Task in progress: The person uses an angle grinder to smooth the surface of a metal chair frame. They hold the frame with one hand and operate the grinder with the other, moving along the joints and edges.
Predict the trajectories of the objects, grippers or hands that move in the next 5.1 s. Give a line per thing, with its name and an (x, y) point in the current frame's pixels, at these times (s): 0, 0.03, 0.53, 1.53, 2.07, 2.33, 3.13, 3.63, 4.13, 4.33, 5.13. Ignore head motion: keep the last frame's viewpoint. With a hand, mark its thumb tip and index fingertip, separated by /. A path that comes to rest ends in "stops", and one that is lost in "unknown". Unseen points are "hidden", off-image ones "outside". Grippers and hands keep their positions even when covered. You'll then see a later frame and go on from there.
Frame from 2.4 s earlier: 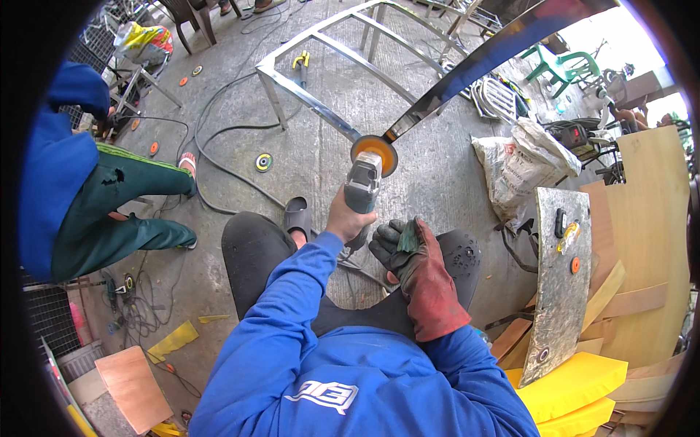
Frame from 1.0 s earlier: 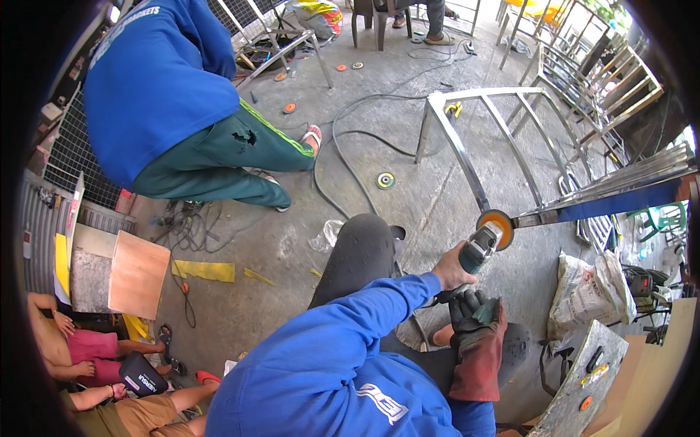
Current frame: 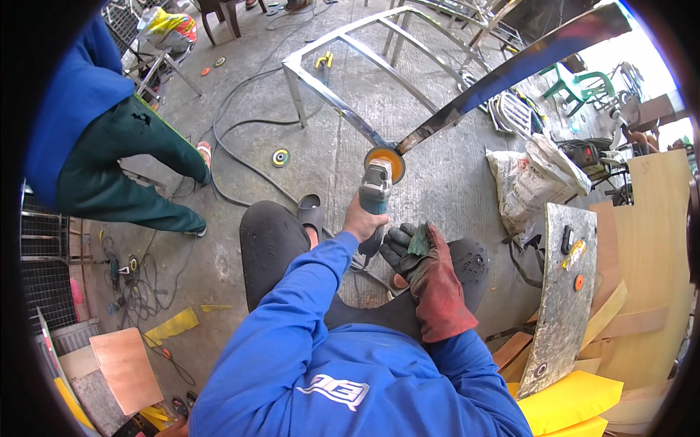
angle grinder with orange disc: (376, 188) (377, 187) (394, 178) (391, 163) (406, 146) (421, 144) (388, 183) (385, 177) (374, 176) (368, 183) (369, 165)
left hand: (388, 218)/(379, 195) (388, 218)/(379, 195) (402, 211)/(393, 183) (403, 202)/(394, 175) (420, 186)/(409, 148) (428, 191)/(418, 150) (396, 218)/(389, 194) (398, 212)/(393, 190) (390, 208)/(384, 188) (382, 209)/(374, 192) (375, 191)/(357, 173)

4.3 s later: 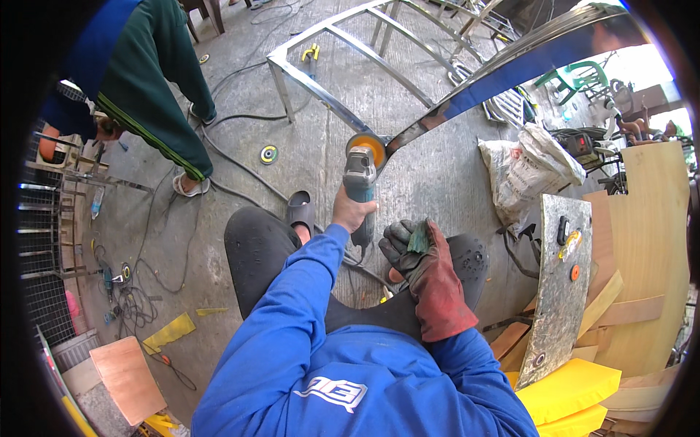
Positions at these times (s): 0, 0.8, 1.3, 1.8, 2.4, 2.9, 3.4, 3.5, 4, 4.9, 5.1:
angle grinder with orange disc: (360, 178) (361, 160) (360, 156) (359, 177) (380, 159) (378, 155) (390, 167) (393, 160) (390, 164) (495, 40) (447, 99)
left hand: (375, 205)/(367, 188) (368, 187)/(348, 168) (368, 181)/(351, 159) (375, 199)/(364, 184) (395, 192)/(386, 167) (397, 190)/(385, 162) (402, 199)/(390, 170) (402, 199)/(392, 169) (400, 201)/(391, 170) (507, 128)/(493, 66) (459, 166)/(447, 121)

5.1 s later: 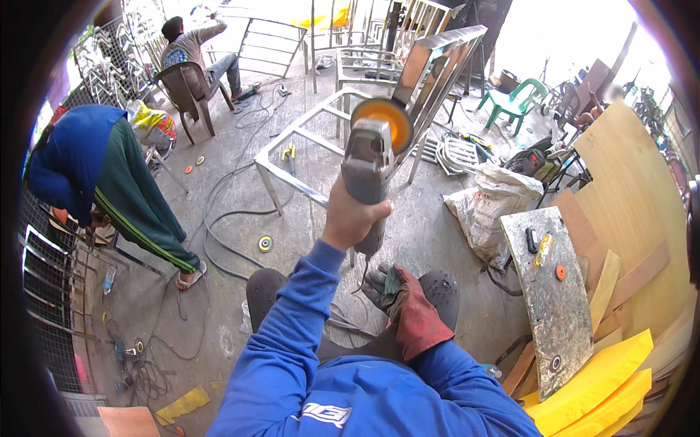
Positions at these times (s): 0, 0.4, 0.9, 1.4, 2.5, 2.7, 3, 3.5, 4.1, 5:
angle grinder with orange disc: (367, 166) (365, 184) (349, 238) (340, 257) (342, 226) (343, 228) (346, 226) (342, 237) (337, 245) (347, 248)
green polishing compound block: (393, 283) (396, 282) (400, 285) (398, 285) (396, 281) (393, 280) (394, 262) (376, 276) (363, 293) (367, 294)
left hand: (388, 208)/(373, 180) (384, 222)/(371, 196) (366, 261)/(357, 245) (353, 271)/(341, 258) (350, 248)/(331, 234) (352, 250)/(333, 236) (358, 250)/(337, 237) (354, 256)/(336, 245) (350, 259)/(333, 248) (362, 268)/(351, 254)
right hand: (397, 266)/(381, 268) (403, 265)/(387, 267) (409, 266)/(388, 269) (407, 265)/(385, 270) (401, 258)/(381, 264) (399, 262)/(383, 263) (397, 234)/(379, 243) (368, 254)/(360, 260) (361, 277)/(350, 276) (361, 286)/(354, 281)

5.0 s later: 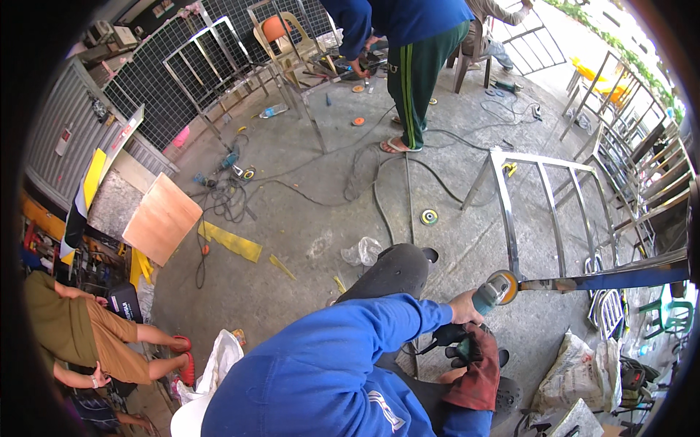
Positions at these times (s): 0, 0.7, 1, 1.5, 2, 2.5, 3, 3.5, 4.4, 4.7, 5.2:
angle grinder with orange disc: (487, 296) (478, 301) (481, 301) (483, 300) (495, 298) (503, 288) (489, 294) (473, 299) (482, 295) (499, 283) (481, 273)
green polishing compound block: (464, 349) (457, 349) (458, 350) (458, 347) (467, 337) (465, 339) (463, 342) (446, 344) (457, 338) (481, 345) (621, 424)
left hand: (479, 322)/(484, 303) (470, 325)/(473, 311) (469, 327)/(475, 313) (475, 327)/(482, 310) (483, 324)/(493, 306) (491, 320)/(502, 298) (481, 322)/(489, 303) (464, 322)/(472, 304) (473, 319)/(479, 299) (491, 314)/(498, 294) (476, 297)/(481, 282)
right hand: (469, 339)/(467, 328) (461, 331)/(456, 333) (462, 331)/(461, 330) (463, 329)/(465, 324) (474, 325)/(476, 319) (483, 322)/(485, 313) (469, 326)/(470, 319) (451, 327)/(451, 325) (462, 324)/(464, 315) (492, 328)/(495, 316) (640, 394)/(643, 384)

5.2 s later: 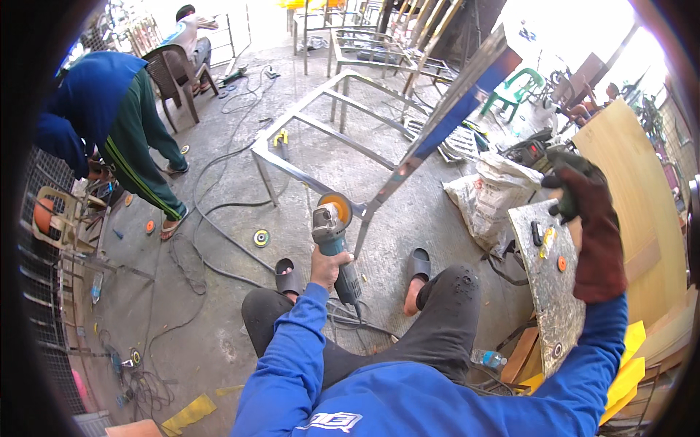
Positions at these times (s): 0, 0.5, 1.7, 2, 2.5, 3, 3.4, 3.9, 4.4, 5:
angle grinder with orange disc: (332, 238) (301, 239) (250, 251) (252, 277) (297, 284) (304, 287) stops
shiny metal chair frame: (394, 178) (391, 180) (364, 165) (396, 130) (409, 122) (415, 119) (413, 117) (416, 117) (420, 118) (413, 119)
green polishing compound block: (567, 200) (437, 168) hidden hidden hidden hidden hidden hidden hidden hidden
left hand: (350, 256)/(340, 243) (320, 248)/(307, 235) (268, 256)/(256, 242) (271, 280)/(260, 273) (314, 288)/(304, 283) (322, 291)/(312, 285) (319, 289)/(311, 285) (320, 285)/(310, 282) (317, 286)/(307, 282) (322, 283)/(314, 279)
right hand: (556, 172)/(549, 162) (421, 130)/(420, 135) (496, 12)/(479, 6) (511, 39)/(475, 13) (488, 40)/(464, 31) (485, 43)/(477, 36) (490, 45)/(474, 33) (499, 40)/(473, 25) (495, 47)/(481, 39) (479, 44)/(471, 37)

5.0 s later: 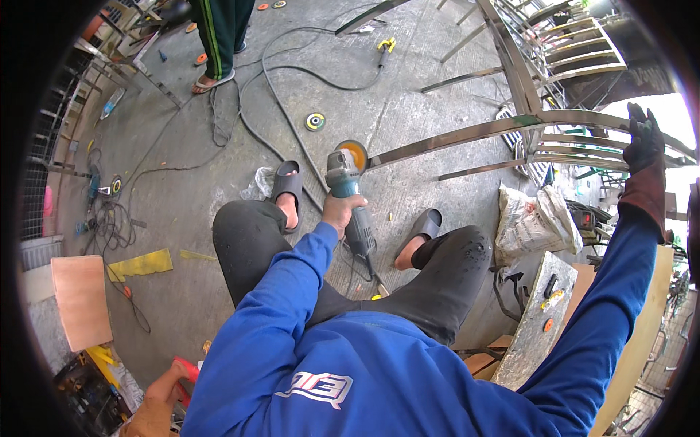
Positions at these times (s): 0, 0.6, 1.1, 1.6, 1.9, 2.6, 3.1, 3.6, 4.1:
angle grinder with orange disc: (346, 190) (347, 196) (354, 189) (382, 172) (385, 171) (395, 162) (397, 167) (402, 157) (442, 130)
shiny metal chair frame: (532, 119) (528, 116) (527, 117) (514, 111) (508, 112) (498, 112) (495, 112) (494, 111) (500, 109)
left hand: (365, 201)/(357, 192) (369, 206)/(360, 196) (373, 202)/(365, 193) (400, 192)/(392, 179) (402, 191)/(394, 177) (413, 182)/(405, 170) (418, 187)/(408, 171) (422, 180)/(413, 165) (454, 164)/(444, 138)
right hand: (632, 123)/(628, 111) (632, 126)/(624, 108) (633, 127)/(623, 105) (626, 105)/(616, 92) (635, 99)/(621, 88) (629, 97)/(619, 87) (629, 95)/(620, 83) (632, 87)/(618, 80) (629, 83)/(613, 80)

